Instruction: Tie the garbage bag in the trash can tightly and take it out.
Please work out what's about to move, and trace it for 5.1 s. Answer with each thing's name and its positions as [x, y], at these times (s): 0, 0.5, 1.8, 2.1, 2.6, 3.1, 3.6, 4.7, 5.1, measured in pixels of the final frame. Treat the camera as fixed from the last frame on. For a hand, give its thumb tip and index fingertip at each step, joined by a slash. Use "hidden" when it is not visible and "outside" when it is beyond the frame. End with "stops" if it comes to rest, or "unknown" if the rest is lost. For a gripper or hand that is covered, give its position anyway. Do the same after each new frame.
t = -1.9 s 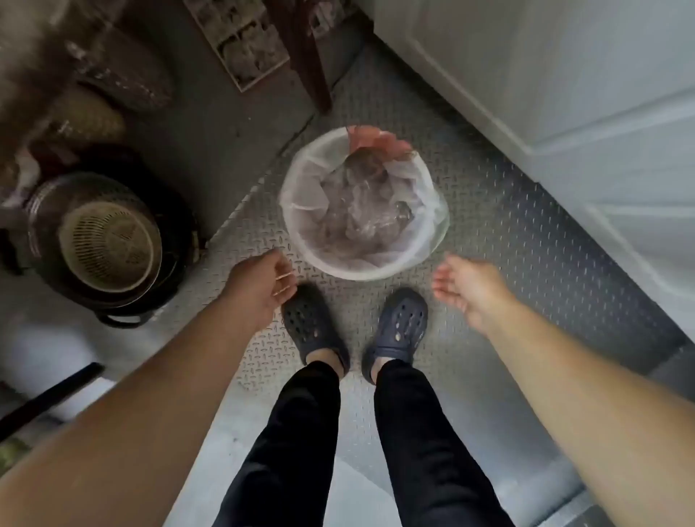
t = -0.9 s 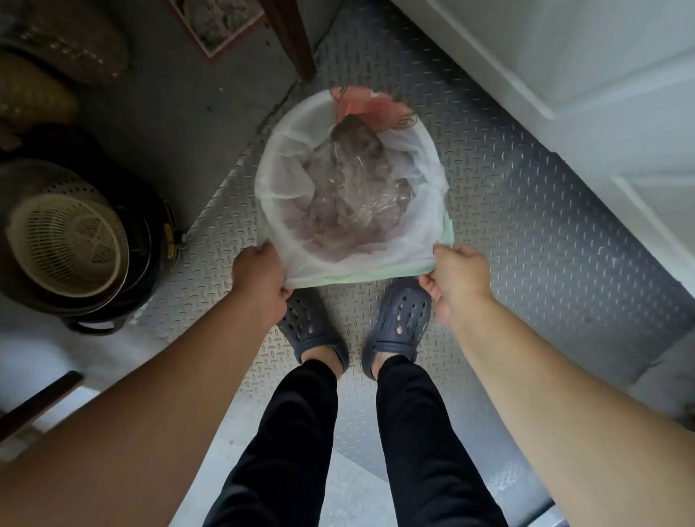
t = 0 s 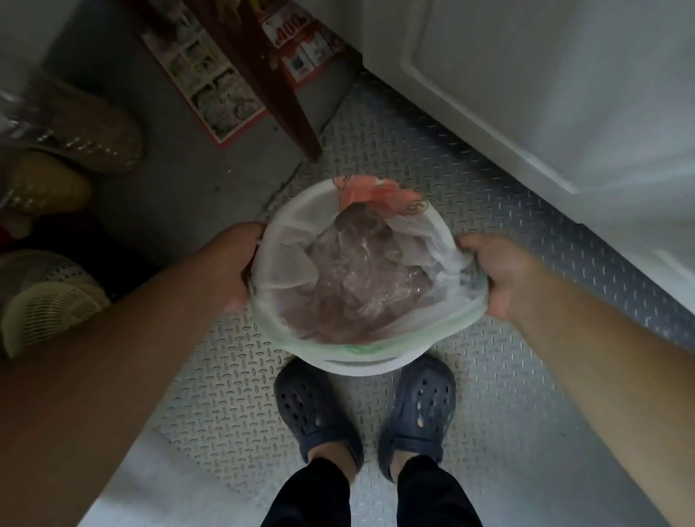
white plastic garbage bag with green edge: [365, 269] [360, 262] [362, 294] [362, 293] [347, 263] [349, 267] [351, 279] [356, 268] [365, 274]
left hand: [281, 237]/[293, 248] [227, 174]/[223, 189] unknown
right hand: [451, 247]/[433, 256] [491, 208]/[484, 203] [470, 380]/[488, 278] [445, 343]/[445, 216] [457, 203]/[426, 205] [502, 215]/[497, 207] [367, 194]/[367, 221] [359, 196]/[334, 208] [367, 192]/[362, 239]

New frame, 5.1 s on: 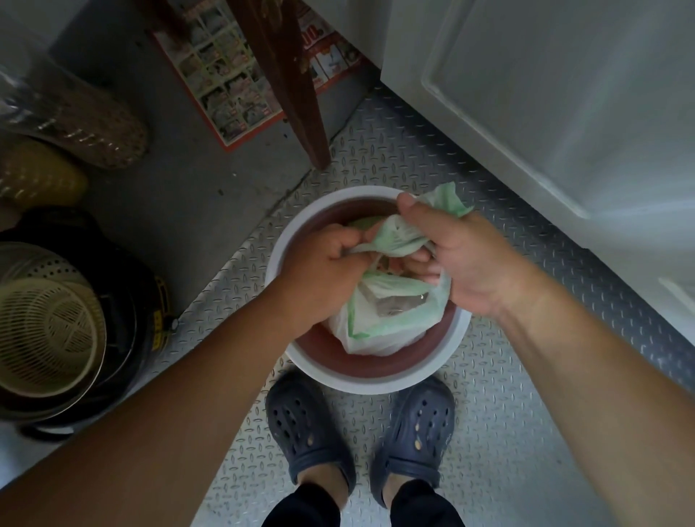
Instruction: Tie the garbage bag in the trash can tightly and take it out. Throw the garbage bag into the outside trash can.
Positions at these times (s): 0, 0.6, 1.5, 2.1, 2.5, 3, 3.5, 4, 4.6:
white plastic garbage bag with green edge: [386, 288] [381, 290] [372, 280] [375, 288] [368, 291] [351, 298] hidden hidden hidden
left hand: [373, 252]/[388, 249] [376, 242]/[390, 254] [356, 215]/[371, 217] [287, 218]/[302, 232] [348, 224]/[361, 228] [288, 342]/[307, 357] unknown
right hand: [392, 203]/[383, 251] [398, 258]/[393, 231] [402, 254]/[418, 274] [448, 320]/[471, 353] [365, 259]/[386, 248] [369, 292]/[372, 259] unknown

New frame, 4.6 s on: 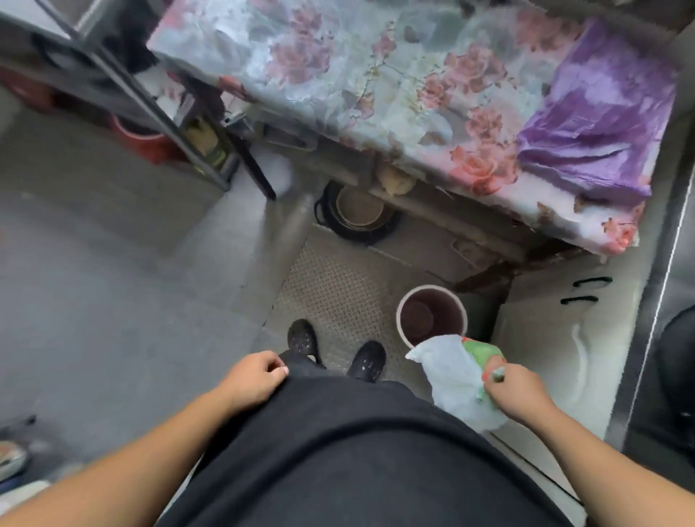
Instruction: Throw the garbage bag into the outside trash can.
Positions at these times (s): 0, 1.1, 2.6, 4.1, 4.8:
white plastic garbage bag with green edge: [462, 378] [194, 299] outside outside outside
left hand: [285, 368]/[284, 374] outside outside outside outside
right hand: [496, 375]/[495, 385] [184, 276]/[187, 286] outside outside outside

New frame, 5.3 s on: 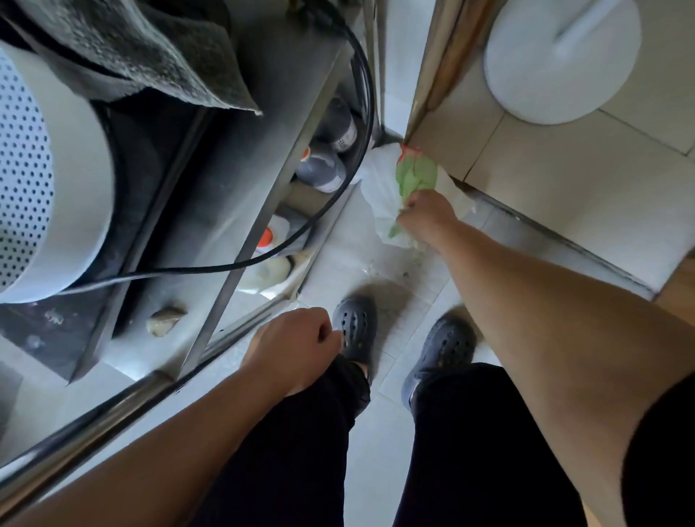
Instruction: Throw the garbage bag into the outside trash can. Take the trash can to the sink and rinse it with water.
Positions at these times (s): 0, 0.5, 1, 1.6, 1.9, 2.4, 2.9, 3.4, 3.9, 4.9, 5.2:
left hand: [336, 328]/[317, 342] [310, 505]/[305, 509] unknown
right hand: [402, 215]/[410, 206] [463, 325]/[470, 333] unknown

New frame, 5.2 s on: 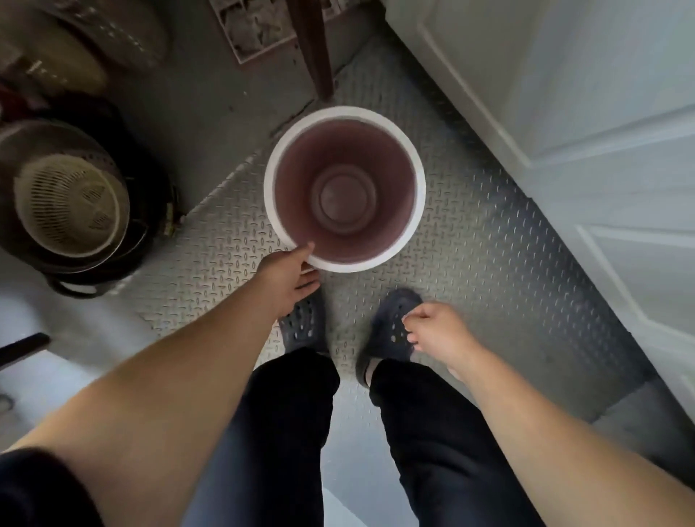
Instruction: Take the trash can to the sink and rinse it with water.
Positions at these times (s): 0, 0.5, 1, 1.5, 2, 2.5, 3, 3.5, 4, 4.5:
pink trash can with white rim: [344, 189] [326, 219] [9, 503] hidden outside outside outside outside outside outside
left hand: [317, 245]/[316, 254] [292, 276]/[285, 271] outside unknown
right hand: [405, 320]/[399, 326] [426, 336]/[423, 350] outside unknown

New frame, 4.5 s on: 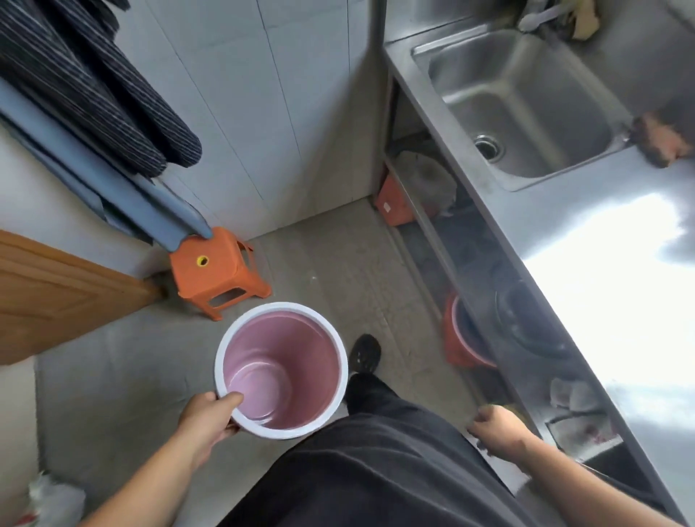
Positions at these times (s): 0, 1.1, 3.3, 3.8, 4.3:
pink trash can with white rim: [280, 371] [346, 65] [516, 59] stops
left hand: [239, 401]/[238, 404] outside/[311, 62] [476, 47]/[471, 61] [476, 42]/[472, 55] [478, 39]/[474, 52]
right hand: [474, 435]/[482, 441] [396, 237]/[396, 241] [561, 24]/[569, 19] unknown

